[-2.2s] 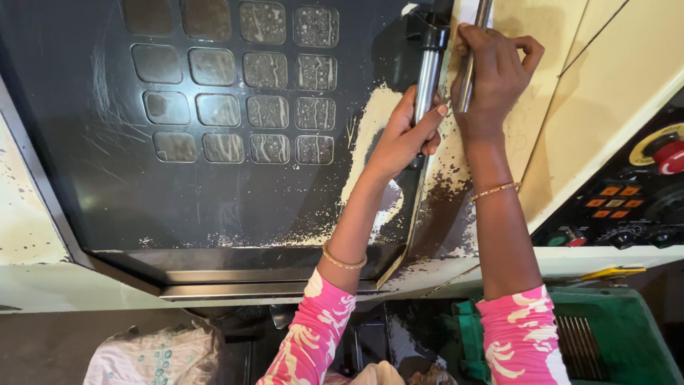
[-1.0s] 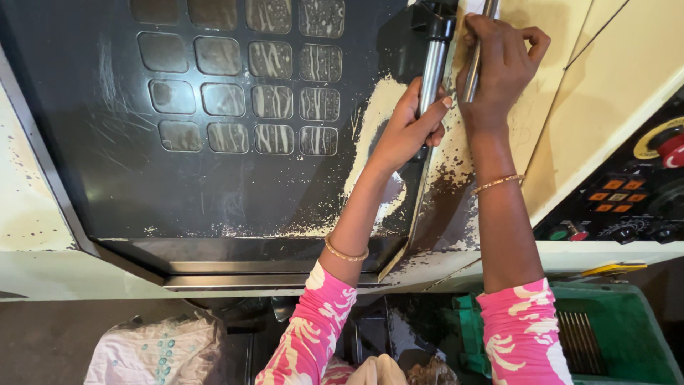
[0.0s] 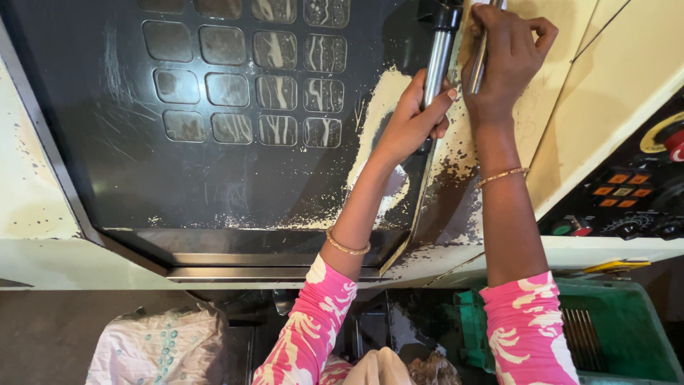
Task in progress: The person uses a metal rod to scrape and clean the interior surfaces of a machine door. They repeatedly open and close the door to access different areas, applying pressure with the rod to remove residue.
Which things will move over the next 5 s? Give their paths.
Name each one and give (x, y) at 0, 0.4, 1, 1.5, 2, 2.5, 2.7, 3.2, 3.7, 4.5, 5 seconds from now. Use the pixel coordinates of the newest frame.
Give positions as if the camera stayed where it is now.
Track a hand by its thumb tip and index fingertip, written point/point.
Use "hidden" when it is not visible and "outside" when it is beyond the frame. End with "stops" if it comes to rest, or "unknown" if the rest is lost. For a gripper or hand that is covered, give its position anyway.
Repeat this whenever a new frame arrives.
dark sliding machine door with window grid: (264, 126) (264, 126) (265, 127) (264, 127) (264, 127) (263, 128) (263, 129) (261, 144) stops
short shiny metal rod: (484, 47) (482, 47) (483, 45) (483, 43) (483, 44) (482, 46) (480, 47) (477, 60) stops
right hand: (486, 32)/(478, 9) (486, 38)/(477, 10) (486, 29)/(479, 10) (485, 32)/(477, 8) (487, 32)/(477, 9) (486, 33)/(476, 10) (488, 38)/(474, 13) (478, 38)/(473, 25) (474, 42)/(473, 25) (478, 42)/(473, 22) (480, 40)/(472, 19)

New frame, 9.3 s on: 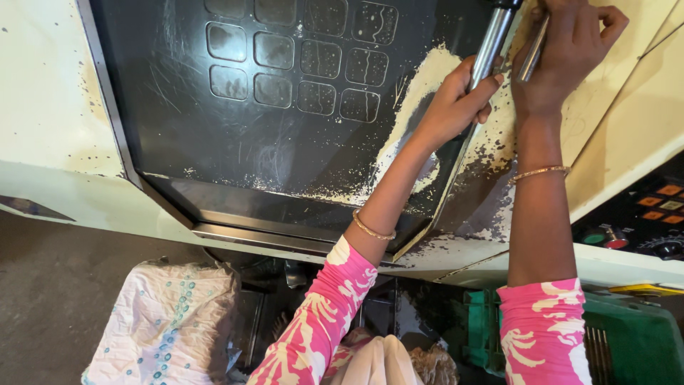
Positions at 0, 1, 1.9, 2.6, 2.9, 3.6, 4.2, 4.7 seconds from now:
right hand: (543, 31)/outside (531, 23)/outside (529, 29)/outside (538, 27)/outside (542, 17)/outside (547, 18)/outside (546, 22)/outside (549, 23)/outside

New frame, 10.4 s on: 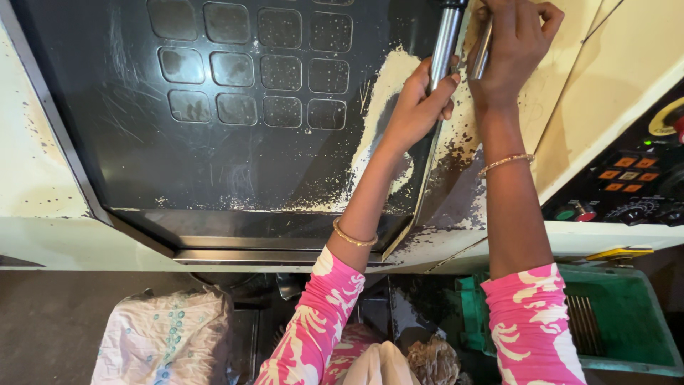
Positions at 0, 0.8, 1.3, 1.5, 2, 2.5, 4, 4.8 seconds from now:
right hand: (485, 20)/outside (488, 22)/outside (473, 26)/outside (477, 25)/outside (478, 25)/outside (476, 31)/outside stops

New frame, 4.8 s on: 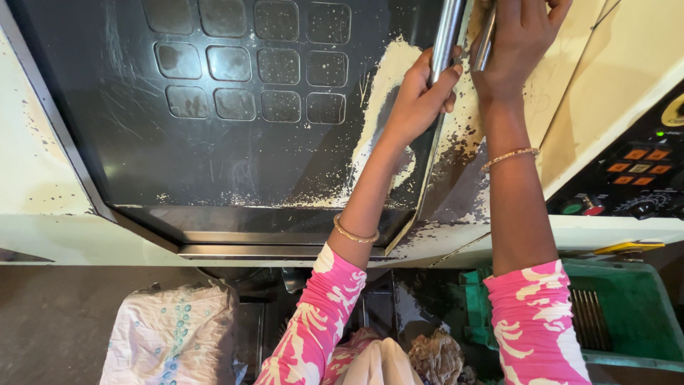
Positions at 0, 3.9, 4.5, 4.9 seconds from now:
dark sliding machine door with window grid: (266, 115) (267, 123) (214, 123) (192, 129)
short shiny metal rod: (487, 35) (490, 41) (494, 56) (411, 65)
left hand: (459, 70)/(460, 54) (458, 77)/(458, 63) (365, 83)/(370, 68) (269, 73)/(275, 55)
right hand: (480, 22)/outside (488, 32)/(492, 1) (487, 32)/(481, 14) (465, 31)/(458, 22)

